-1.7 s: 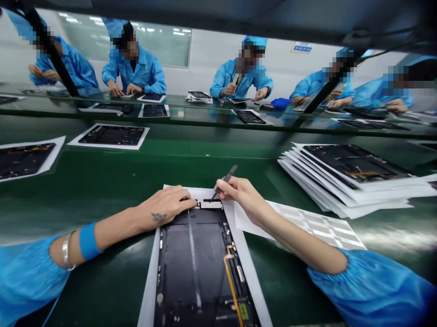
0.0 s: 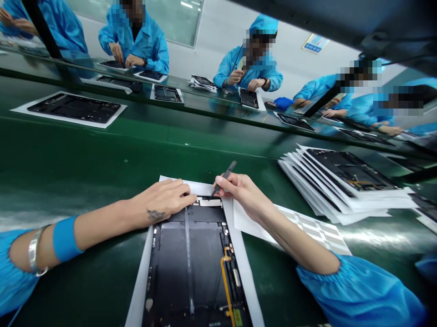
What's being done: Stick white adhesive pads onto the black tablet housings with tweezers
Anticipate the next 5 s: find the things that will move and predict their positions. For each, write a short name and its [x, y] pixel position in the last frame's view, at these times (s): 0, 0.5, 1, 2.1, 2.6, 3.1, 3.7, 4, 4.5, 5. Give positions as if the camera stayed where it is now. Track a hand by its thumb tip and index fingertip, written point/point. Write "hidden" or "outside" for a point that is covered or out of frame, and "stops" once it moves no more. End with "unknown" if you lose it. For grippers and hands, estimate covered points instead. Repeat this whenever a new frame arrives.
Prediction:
black tweezers: [224, 179] [225, 180] [221, 188] [242, 186] [240, 187] [252, 176] [195, 202] [203, 203] [211, 217] [224, 204]
black tablet housing on white sheet: [195, 265] [195, 262] [194, 262] [192, 259] stops
left hand: [176, 197]/[190, 202] [177, 196]/[196, 200] [180, 198]/[195, 200] [186, 201]/[200, 201] [186, 201]/[199, 201] [190, 202]/[209, 200] [177, 204]/[191, 202] stops
right hand: [213, 176]/[222, 192] [214, 177]/[219, 189] [209, 187]/[207, 197] [233, 182]/[230, 191] [229, 185]/[227, 195] [239, 174]/[231, 178] [203, 200]/[200, 204] [215, 199]/[211, 203] [214, 215]/[201, 208] [222, 205]/[211, 206]

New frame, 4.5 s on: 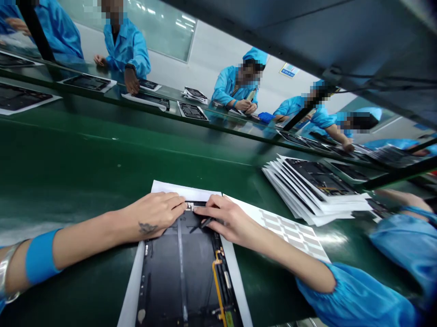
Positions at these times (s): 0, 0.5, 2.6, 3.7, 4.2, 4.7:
black tweezers: [203, 223] [216, 210] [331, 191] [329, 207] [395, 253] [331, 221]
black tablet housing on white sheet: [186, 268] [185, 267] [169, 118] [84, 111] stops
black tablet housing on white sheet: [321, 178] [321, 178] [321, 178] [349, 167] [261, 147] [170, 274]
left hand: [169, 214]/[184, 210] [169, 212]/[184, 209] [188, 112]/[186, 106] [311, 161]/[315, 161] [255, 152]/[238, 154] outside
right hand: [206, 221]/[193, 215] [214, 211]/[204, 213] [321, 189]/[322, 189] [331, 206]/[324, 188] [414, 244]/[339, 223] [324, 221]/[301, 214]

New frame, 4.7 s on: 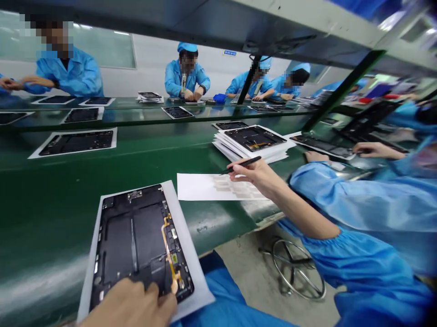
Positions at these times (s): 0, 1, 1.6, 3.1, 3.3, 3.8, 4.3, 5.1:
black tweezers: [241, 165] [233, 173] [236, 173] [162, 171] [162, 171] [162, 171] [164, 172] [159, 182]
black tablet housing on white sheet: [137, 247] [144, 229] [144, 229] [144, 238] stops
white adhesive pad: hidden [228, 189] [227, 188] [155, 192] [155, 192] [155, 193] [156, 193] [151, 194]
left hand: [156, 317]/[165, 312] [215, 208]/[224, 197] [215, 209]/[225, 199] [132, 201]/[145, 201] [132, 201]/[146, 201] [131, 202]/[145, 200] [132, 200]/[147, 198] [131, 200]/[148, 198]
right hand: [232, 166]/[229, 168] [225, 172]/[227, 181] [228, 171]/[229, 179] [152, 171]/[160, 181] [152, 171]/[160, 181] [151, 172]/[161, 182] [154, 174]/[162, 183] [149, 186]/[150, 191]

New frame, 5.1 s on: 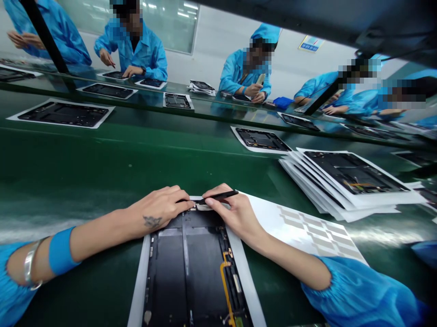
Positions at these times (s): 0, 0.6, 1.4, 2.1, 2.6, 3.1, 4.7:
black tweezers: [218, 196] [219, 200] [236, 233] [242, 227] [212, 188] [193, 206] [211, 215]
black tablet housing on white sheet: [193, 268] [194, 268] [192, 265] [192, 265] [193, 270] [194, 274] [195, 279]
left hand: [177, 205]/[193, 206] [178, 205]/[192, 207] [184, 207]/[195, 209] [182, 206]/[197, 208] [193, 211]/[213, 204] [173, 213]/[196, 212] [176, 203]/[196, 202]
right hand: [205, 198]/[202, 203] [205, 200]/[200, 203] [223, 225]/[214, 222] [226, 223]/[218, 219] [213, 189]/[205, 195] [200, 206]/[199, 212] [209, 211]/[199, 211]

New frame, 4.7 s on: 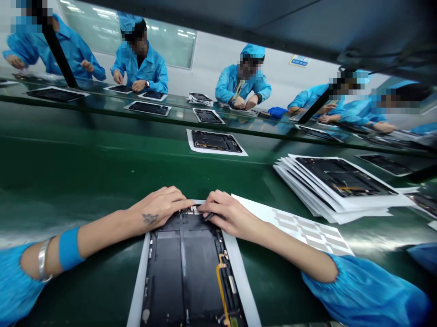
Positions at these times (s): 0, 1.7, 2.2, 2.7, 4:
black tweezers: [208, 217] [241, 219] [347, 210] [340, 218] [348, 206]
black tablet housing on white sheet: [191, 270] [128, 129] stops
black tablet housing on white sheet: [216, 142] [196, 136] [191, 171] [181, 240] [181, 240]
white adhesive pad: hidden hidden hidden [294, 221] [306, 209]
left hand: [176, 206]/[195, 205] [184, 128]/[179, 124] unknown
right hand: [207, 213]/[198, 214] [246, 218]/[232, 214] [351, 197]/[303, 190] [335, 214]/[314, 213] [344, 202]/[317, 204]

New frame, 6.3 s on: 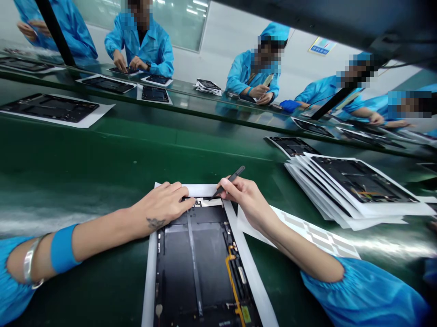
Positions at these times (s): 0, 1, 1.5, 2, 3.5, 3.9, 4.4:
black tweezers: [229, 182] [230, 182] [230, 182] [229, 183] [242, 193] [245, 221] [242, 230]
left hand: [183, 200]/[189, 203] [181, 200]/[191, 203] [181, 201]/[191, 202] [176, 200]/[194, 202] [183, 202]/[197, 207] [185, 203]/[202, 205] [184, 203]/[201, 206]
right hand: [219, 179]/[221, 193] [221, 179]/[222, 193] [220, 178]/[221, 193] [219, 179]/[221, 194] [230, 191]/[224, 198] [231, 218]/[223, 214] [227, 224]/[219, 219]

